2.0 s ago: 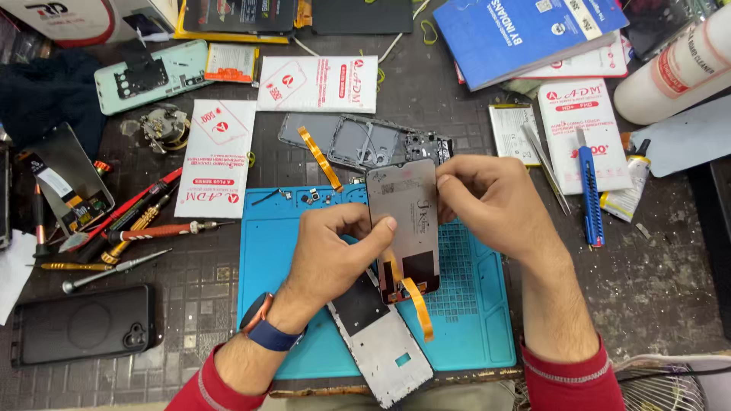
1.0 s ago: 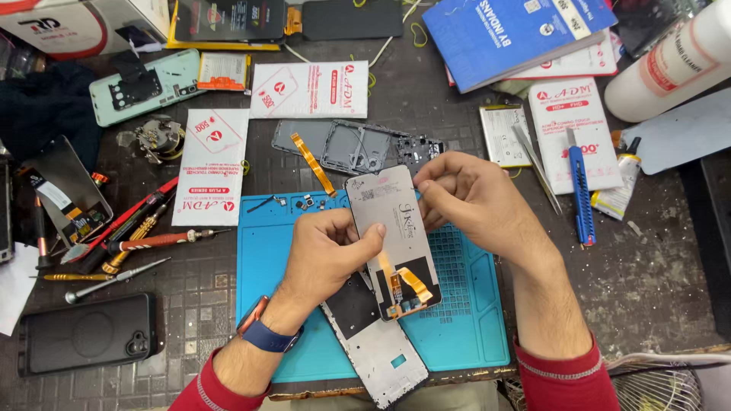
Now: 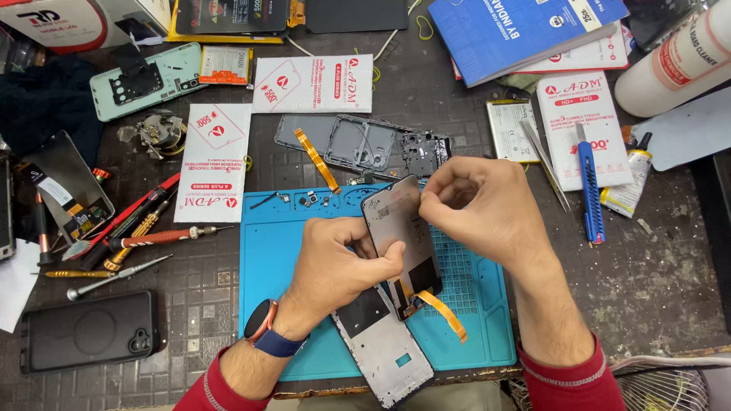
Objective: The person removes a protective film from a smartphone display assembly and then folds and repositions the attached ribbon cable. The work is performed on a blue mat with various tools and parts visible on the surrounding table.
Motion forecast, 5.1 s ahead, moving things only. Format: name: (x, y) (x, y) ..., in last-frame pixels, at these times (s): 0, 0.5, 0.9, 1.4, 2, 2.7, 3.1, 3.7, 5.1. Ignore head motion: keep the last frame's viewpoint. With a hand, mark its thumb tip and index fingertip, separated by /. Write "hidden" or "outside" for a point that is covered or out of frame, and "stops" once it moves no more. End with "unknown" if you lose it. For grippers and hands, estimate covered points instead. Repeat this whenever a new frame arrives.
smartphone display assembly with orange ribbon cable: (402, 243) (401, 245) (402, 241) (399, 239) (399, 239) (398, 242) (400, 243) (402, 244) (425, 241)
left hand: (399, 249)/(381, 259) (398, 249)/(373, 261) (398, 244)/(368, 258) (395, 241)/(365, 255) (393, 243)/(374, 250) (394, 245)/(373, 254) (396, 246)/(380, 252) (398, 247)/(380, 252) (363, 207)/(367, 200)
right hand: (427, 199)/(432, 198) (419, 199)/(426, 196) (434, 192)/(439, 189) (431, 187)/(428, 184) (422, 193)/(421, 188) (427, 194)/(426, 188) (433, 197)/(426, 192) (433, 199)/(427, 194) (407, 200)/(415, 205)

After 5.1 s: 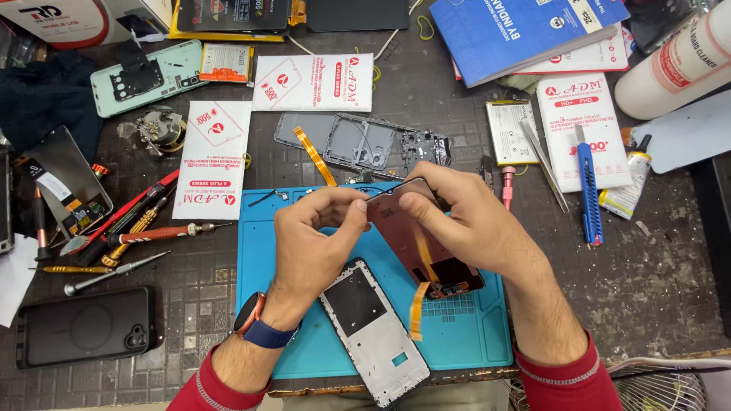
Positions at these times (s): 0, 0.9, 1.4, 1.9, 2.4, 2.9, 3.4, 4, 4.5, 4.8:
smartphone display assembly with orange ribbon cable: (424, 240) (423, 240) (411, 239) (354, 178) (346, 178) (349, 176) (350, 176) (353, 178) (366, 187) (386, 203)
left hand: (362, 204)/(366, 198) (359, 208)/(359, 204) (381, 226)/(388, 207) (349, 189)/(348, 177) (344, 185)/(341, 172) (347, 188)/(343, 173) (348, 189)/(344, 174) (356, 193)/(350, 176) (361, 196)/(356, 188) (378, 208)/(379, 193)
right hand: (405, 198)/(414, 203) (405, 202)/(419, 204) (415, 181)/(409, 190) (436, 202)/(430, 206) (442, 211)/(436, 210) (439, 215)/(435, 211) (438, 217)/(435, 212) (434, 223)/(440, 220) (448, 232)/(459, 229) (526, 248)/(515, 256)

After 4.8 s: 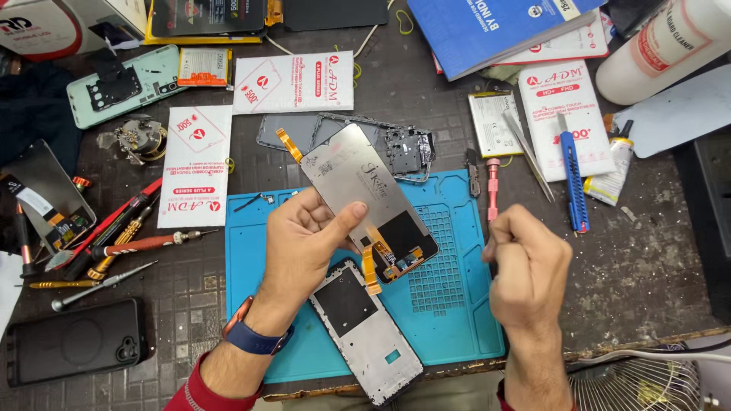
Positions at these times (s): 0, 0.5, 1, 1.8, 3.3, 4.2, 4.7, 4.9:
smartphone display assembly with orange ribbon cable: (369, 202) (363, 202) (355, 203) (360, 203) (369, 215) (356, 194) (363, 203) (372, 213)
left hand: (360, 208)/(362, 192) (354, 204)/(351, 184) (347, 199)/(346, 178) (355, 208)/(352, 189) (362, 211)/(357, 218) (342, 190)/(347, 190) (342, 196)/(352, 196) (355, 205)/(360, 204)
right hand: (510, 239)/(500, 248) (482, 249)/(470, 261) (450, 244)/(459, 224) (427, 257)/(432, 239) (427, 244)/(428, 239) (466, 116)/(480, 102) (432, 155)/(426, 161) (428, 164)/(426, 161)

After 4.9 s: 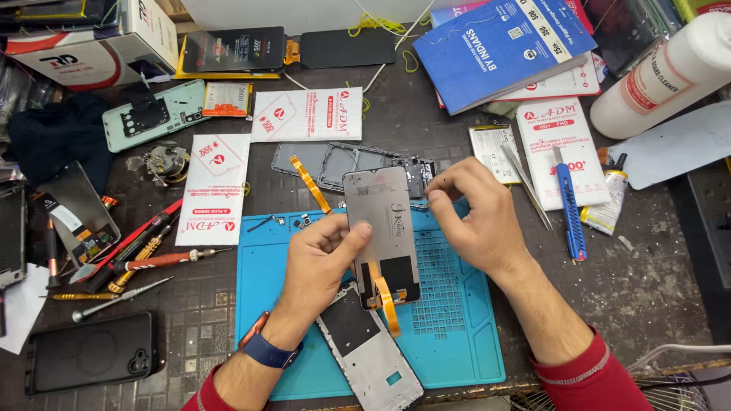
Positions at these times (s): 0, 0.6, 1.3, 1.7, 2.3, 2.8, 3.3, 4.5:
smartphone display assembly with orange ribbon cable: (383, 237) (382, 236) (392, 251) (409, 249) (437, 216) (460, 205) (466, 207) (455, 220)
left hand: (366, 229)/(371, 229) (366, 231)/(372, 231) (366, 235)/(379, 233) (373, 244)/(388, 242) (394, 280)/(404, 265) (369, 250)/(378, 230) (369, 248)/(377, 239) (369, 250)/(375, 255)
right hand: (436, 193)/(434, 191) (423, 221)/(423, 218) (419, 241)/(428, 247) (428, 229)/(431, 249) (466, 192)/(446, 207) (487, 220)/(479, 184) (496, 221)/(495, 199) (477, 232)/(472, 223)

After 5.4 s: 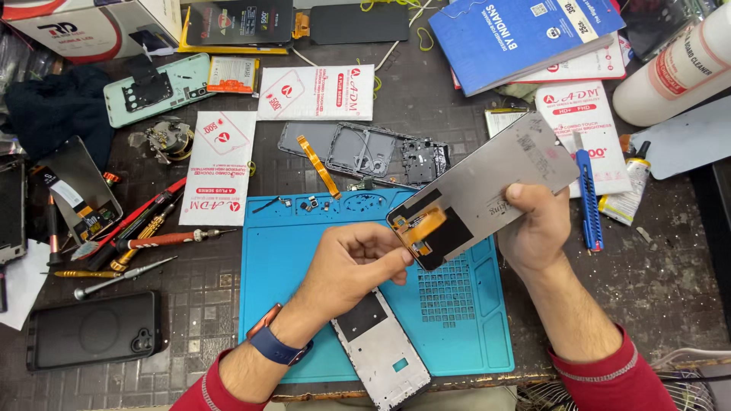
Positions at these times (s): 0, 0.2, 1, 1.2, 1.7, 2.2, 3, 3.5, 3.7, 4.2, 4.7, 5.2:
smartphone display assembly with orange ribbon cable: (484, 190) (483, 189) (485, 195) (478, 201) (469, 214) (480, 214) (494, 207) (493, 208) (491, 207) (490, 209) (482, 212) (476, 217)
left hand: (406, 255)/(408, 256) (396, 247)/(402, 250) (385, 239)/(387, 240) (381, 233)/(386, 237) (365, 226)/(372, 231) (374, 236)/(383, 243) (387, 248)/(394, 249) (400, 261)/(399, 261) (406, 268)/(407, 268) (407, 267)/(406, 271) (399, 269)/(395, 271) (400, 277)/(393, 277)
right hand: (521, 188)/(511, 154) (521, 194)/(510, 158) (520, 213)/(509, 187) (507, 225)/(493, 201) (505, 236)/(491, 225) (519, 225)/(503, 202) (533, 209)/(515, 183) (526, 204)/(504, 177) (521, 195)/(492, 177) (516, 197)/(487, 179) (504, 203)/(482, 174) (503, 202)/(475, 181)

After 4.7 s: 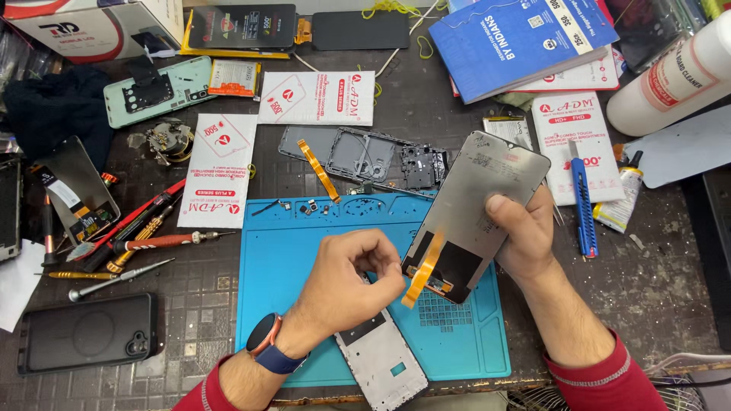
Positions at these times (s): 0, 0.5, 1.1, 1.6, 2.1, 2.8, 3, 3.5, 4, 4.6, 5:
left hand: (395, 271)/(391, 273) (396, 279)/(389, 278) (391, 282)/(391, 284) (402, 270)/(404, 274) (403, 279)/(405, 279) (400, 279)/(401, 279) (399, 277)/(400, 279) (403, 274)/(404, 274) (403, 277)/(404, 279) (402, 273)/(397, 277) (394, 257)/(393, 261)
right hand: (498, 205)/(477, 177) (497, 205)/(469, 184) (511, 200)/(480, 179) (520, 195)/(482, 191) (517, 195)/(481, 188) (511, 194)/(481, 195) (508, 193)/(480, 190) (514, 192)/(483, 187) (514, 193)/(478, 191) (493, 186)/(461, 191) (511, 182)/(474, 178)

